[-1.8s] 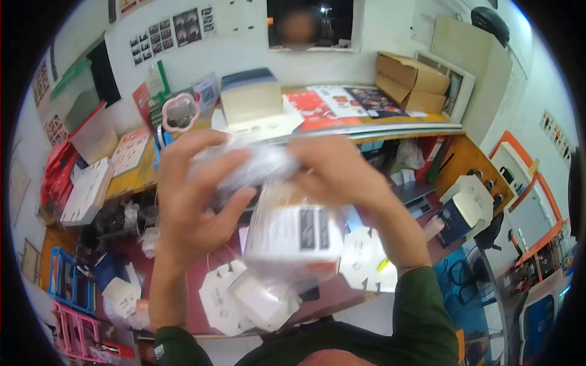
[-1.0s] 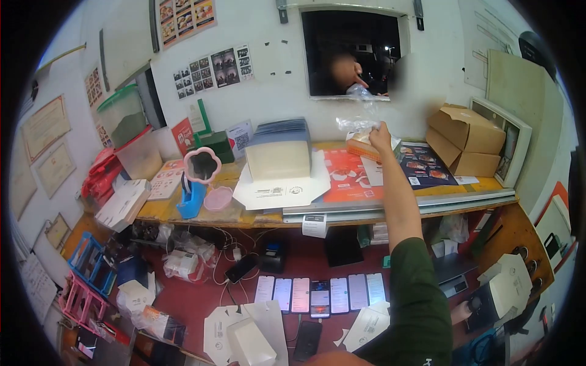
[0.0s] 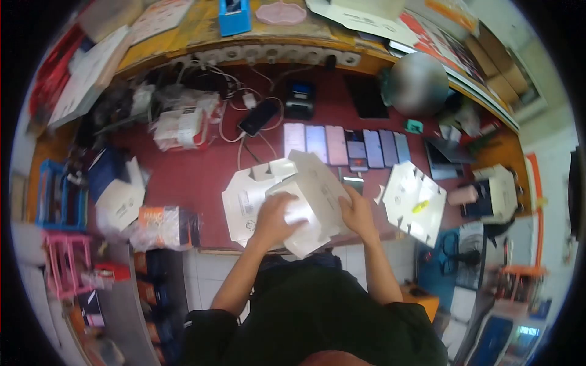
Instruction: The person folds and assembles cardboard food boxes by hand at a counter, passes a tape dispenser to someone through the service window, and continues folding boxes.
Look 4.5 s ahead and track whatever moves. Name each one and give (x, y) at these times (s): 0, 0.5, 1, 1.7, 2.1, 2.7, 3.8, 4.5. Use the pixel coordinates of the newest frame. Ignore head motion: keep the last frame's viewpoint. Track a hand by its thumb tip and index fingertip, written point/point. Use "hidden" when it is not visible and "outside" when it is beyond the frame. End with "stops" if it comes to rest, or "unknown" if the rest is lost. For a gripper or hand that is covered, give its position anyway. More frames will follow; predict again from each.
blue and white cardboard food box: (309, 203) (324, 270) (338, 365) outside outside outside outside outside
left hand: (300, 222)/(292, 198) (295, 294)/(307, 289) outside/(326, 363) outside outside outside outside outside
right hand: (340, 201)/(343, 182) (380, 286)/(389, 273) outside outside outside outside outside outside

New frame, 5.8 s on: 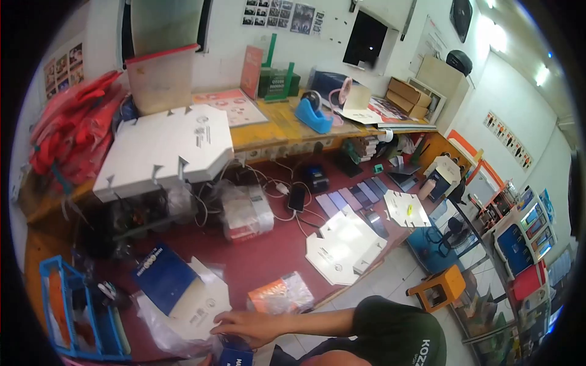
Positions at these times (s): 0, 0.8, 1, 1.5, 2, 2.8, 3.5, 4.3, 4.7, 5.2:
blue and white cardboard food box: (235, 351) (189, 309) (195, 304) (193, 293) (193, 286) (190, 300) stops
blue tape dispenser: (313, 115) (313, 115) (313, 115) (313, 115) (313, 115) (313, 115) (332, 115) (402, 111) (422, 112) (420, 100)
nested stack of folded blue boxes: (174, 285) (163, 278) (167, 277) (167, 274) (168, 270) (170, 282) stops
left hand: outside/(207, 350) (175, 328)/(167, 313) (179, 320)/(173, 306) (196, 298)/(184, 285) (210, 293)/(194, 282) (295, 346)/(282, 345) (333, 121)/(311, 119) unknown
right hand: (244, 340)/(219, 328) (204, 292)/(198, 280) (210, 286)/(205, 274) (205, 288)/(200, 274) (204, 296)/(202, 273) (361, 316)/(349, 310) (418, 243)/(412, 240) unknown

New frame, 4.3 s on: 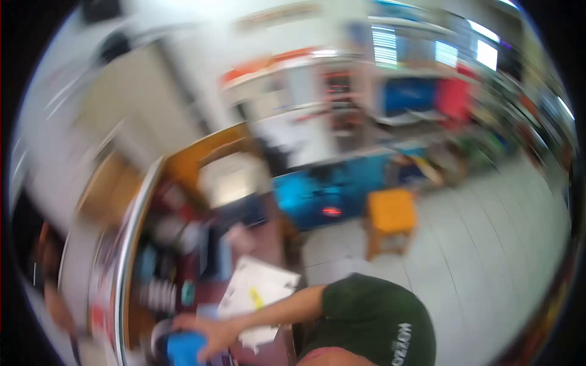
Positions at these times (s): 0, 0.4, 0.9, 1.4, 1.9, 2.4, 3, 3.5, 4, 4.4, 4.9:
blue tape dispenser: (96, 354) (89, 284) (75, 264) hidden hidden hidden hidden hidden hidden hidden hidden

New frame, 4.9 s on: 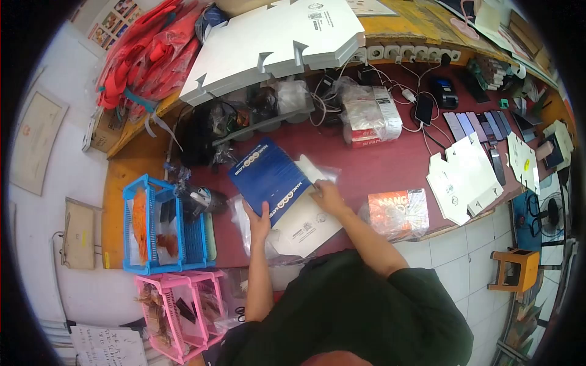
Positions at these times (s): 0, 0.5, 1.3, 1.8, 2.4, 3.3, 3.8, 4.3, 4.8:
nested stack of folded blue boxes: (267, 176) (269, 180) (269, 181) (272, 182) (272, 180) (282, 185) stops
plastic-wrapped orange printed pack: (397, 213) (397, 213) (397, 213) (397, 213) (397, 213) (397, 213) (402, 219) (407, 167) (417, 157)
stack of flat white box blanks: (464, 178) (464, 178) (464, 178) (464, 178) (464, 178) (465, 181) (461, 172) (459, 208) (411, 235)
single blue and white box blank: hidden hidden hidden hidden hidden (467, 183) (464, 174) (461, 209) (413, 236)
left hand: (268, 203)/(246, 195) (278, 221)/(256, 211) (270, 218)/(254, 203) (275, 216)/(262, 211) (265, 215)/(260, 204) (399, 247)/(406, 233) (400, 219)/(407, 208) (404, 140)/(407, 134) (398, 248)/(423, 227)
right hand: (313, 190)/(317, 185) (313, 191)/(317, 181) (310, 186)/(299, 168) (313, 186)/(306, 170) (306, 180)/(301, 171) (479, 203)/(481, 211) (476, 194)/(474, 199) (467, 232)/(465, 230) (380, 257)/(378, 253)

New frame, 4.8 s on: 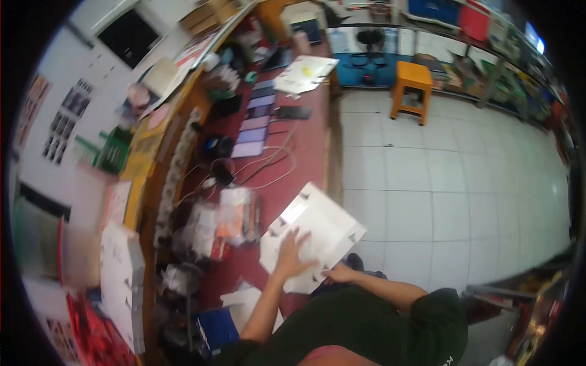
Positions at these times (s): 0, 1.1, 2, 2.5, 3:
stack of flat white box blanks: (311, 238) (306, 247) (326, 267) (340, 275) (336, 283)
single blue and white box blank: (311, 238) (304, 244) (307, 252) (278, 224) (309, 258)
left hand: (312, 259)/(301, 230) (325, 273)/(315, 256) (307, 275)/(300, 265) (253, 250)/(246, 242) (286, 291)/(283, 289)
right hand: (322, 271)/(320, 271) (334, 248)/(336, 242) (352, 254)/(353, 247) (348, 274)/(357, 247) (370, 241)/(391, 229)

